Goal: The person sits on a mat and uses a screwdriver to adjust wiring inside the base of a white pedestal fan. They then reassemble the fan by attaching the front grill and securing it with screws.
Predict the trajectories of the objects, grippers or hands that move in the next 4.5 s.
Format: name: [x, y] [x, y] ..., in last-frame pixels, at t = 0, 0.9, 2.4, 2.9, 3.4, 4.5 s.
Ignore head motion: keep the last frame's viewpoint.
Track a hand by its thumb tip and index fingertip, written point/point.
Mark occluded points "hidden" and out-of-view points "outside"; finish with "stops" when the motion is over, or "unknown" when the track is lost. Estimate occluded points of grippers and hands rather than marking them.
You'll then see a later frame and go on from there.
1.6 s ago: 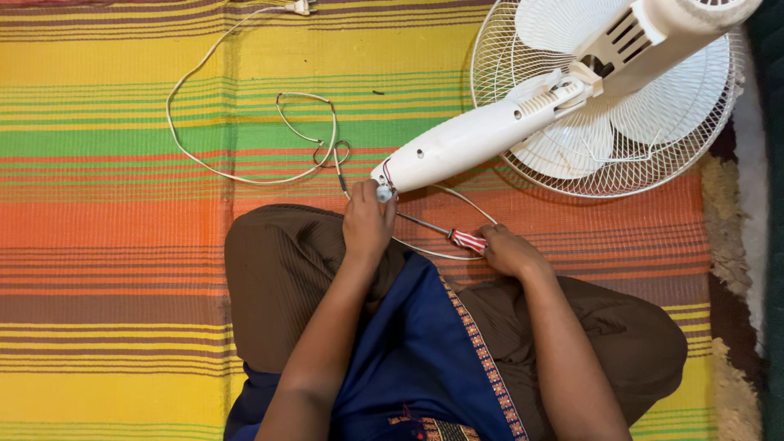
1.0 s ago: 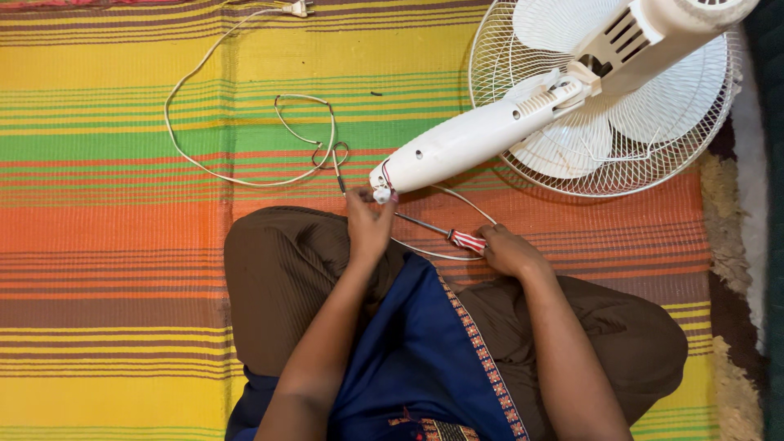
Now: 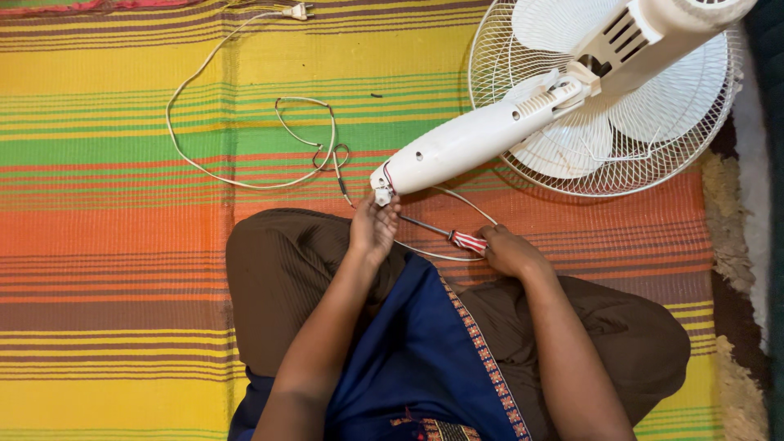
white pedestal fan: [550, 104] [550, 104] [550, 104] [550, 104] [550, 104] [527, 107]
screwdriver with red and white handle: [452, 235] [450, 235] [450, 235] [451, 234] [449, 236] [397, 213]
left hand: [371, 191]/[388, 192] [389, 193]/[377, 203] [369, 193]/[386, 195] [390, 203]/[373, 182] [369, 189]/[385, 193] [367, 176]/[367, 178]
right hand: [485, 246]/[480, 233] [485, 246]/[478, 232] [484, 247]/[478, 233] [483, 246]/[479, 232] [484, 247]/[477, 231] [357, 209]/[387, 203]

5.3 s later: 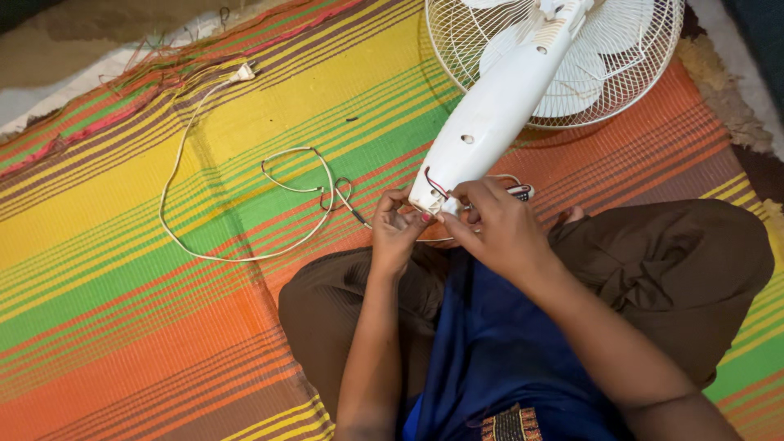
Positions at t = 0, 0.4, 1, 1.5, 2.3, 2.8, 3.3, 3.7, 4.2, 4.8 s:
right hand: [446, 218]/[458, 193] [456, 225]/[451, 203] [452, 228]/[441, 215] [445, 222]/[448, 199] [461, 225]/[452, 217] [455, 222]/[459, 201] [453, 222]/[458, 197] [460, 232]/[449, 220] [457, 226]/[456, 206] [448, 225]/[460, 198]

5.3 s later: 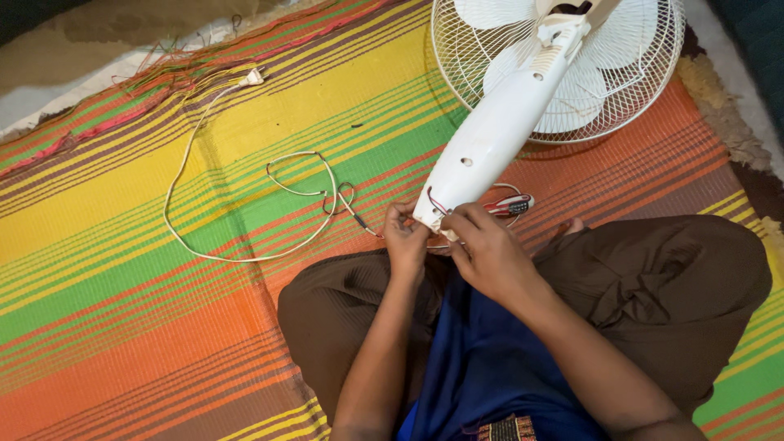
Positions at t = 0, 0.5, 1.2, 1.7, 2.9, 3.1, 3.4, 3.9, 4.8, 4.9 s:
small white plastic knob: [450, 234] [449, 236] [448, 221] [459, 230] [459, 237] [463, 237] [476, 230] [464, 234] stops
left hand: [429, 217]/[416, 208] [427, 232]/[435, 223] [433, 226]/[440, 219] [440, 227]/[442, 226] [443, 230]/[447, 228] [446, 230]/[446, 229] [452, 233]/[450, 233] [449, 231]/[449, 232] stops
right hand: [453, 243]/[446, 224] [452, 247]/[446, 227] [460, 241]/[453, 227] [449, 241]/[468, 216] [455, 252]/[462, 241] [465, 250]/[473, 237] [475, 236]/[484, 221] [476, 252]/[479, 220] [472, 250]/[481, 223] [469, 246]/[475, 224]

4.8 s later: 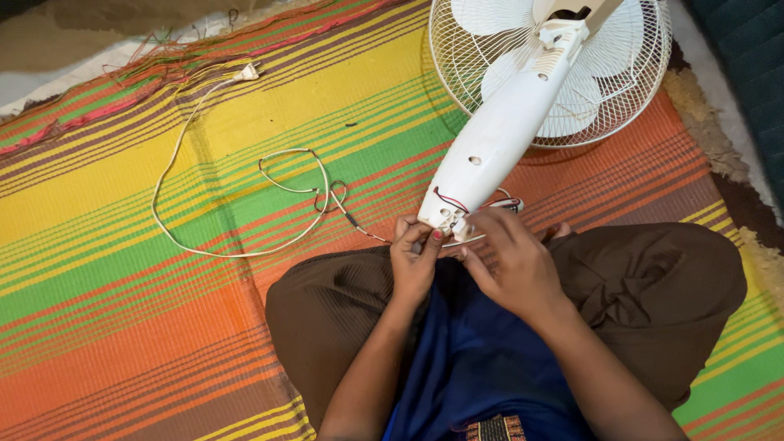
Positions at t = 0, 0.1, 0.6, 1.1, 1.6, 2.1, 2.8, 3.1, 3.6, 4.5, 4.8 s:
right hand: [467, 247]/[476, 221] [463, 243]/[471, 222] [467, 240]/[475, 224] [464, 240]/[476, 225] [464, 237]/[477, 226] [466, 238]/[476, 228] [458, 253]/[462, 221] [459, 238]/[471, 229] stops

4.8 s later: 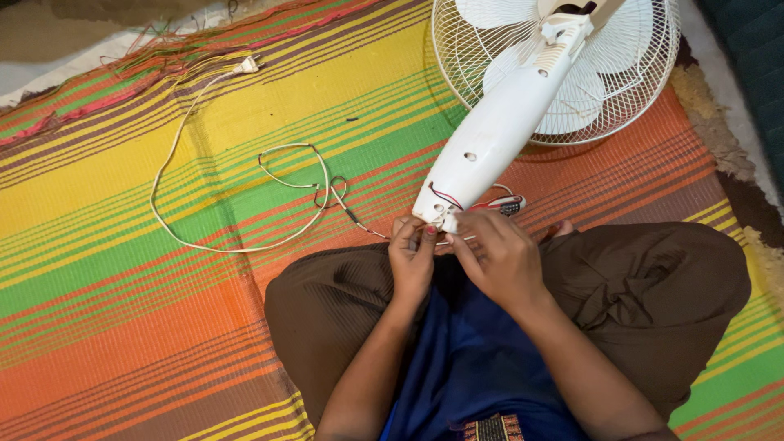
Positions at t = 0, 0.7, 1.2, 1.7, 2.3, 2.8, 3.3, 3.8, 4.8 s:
white pedestal fan: [548, 69] [549, 65] [559, 59] stops
small white plastic knob: [450, 223] [454, 222] [458, 217] [458, 226] [472, 226] [481, 225] [479, 227] stops
left hand: [433, 224]/[433, 217] [431, 225]/[432, 219] [435, 226]/[421, 217] [467, 225]/[423, 219] [464, 239]/[447, 223] [479, 242]/[451, 222] [475, 245]/[447, 227] stops
right hand: [454, 236]/[461, 219] [460, 230]/[469, 218] [478, 214]/[487, 200] [474, 181]/[473, 154] [474, 182]/[476, 154] [475, 182]/[477, 156] [478, 179]/[476, 157] [482, 179]/[476, 158] [479, 185]/[476, 160]

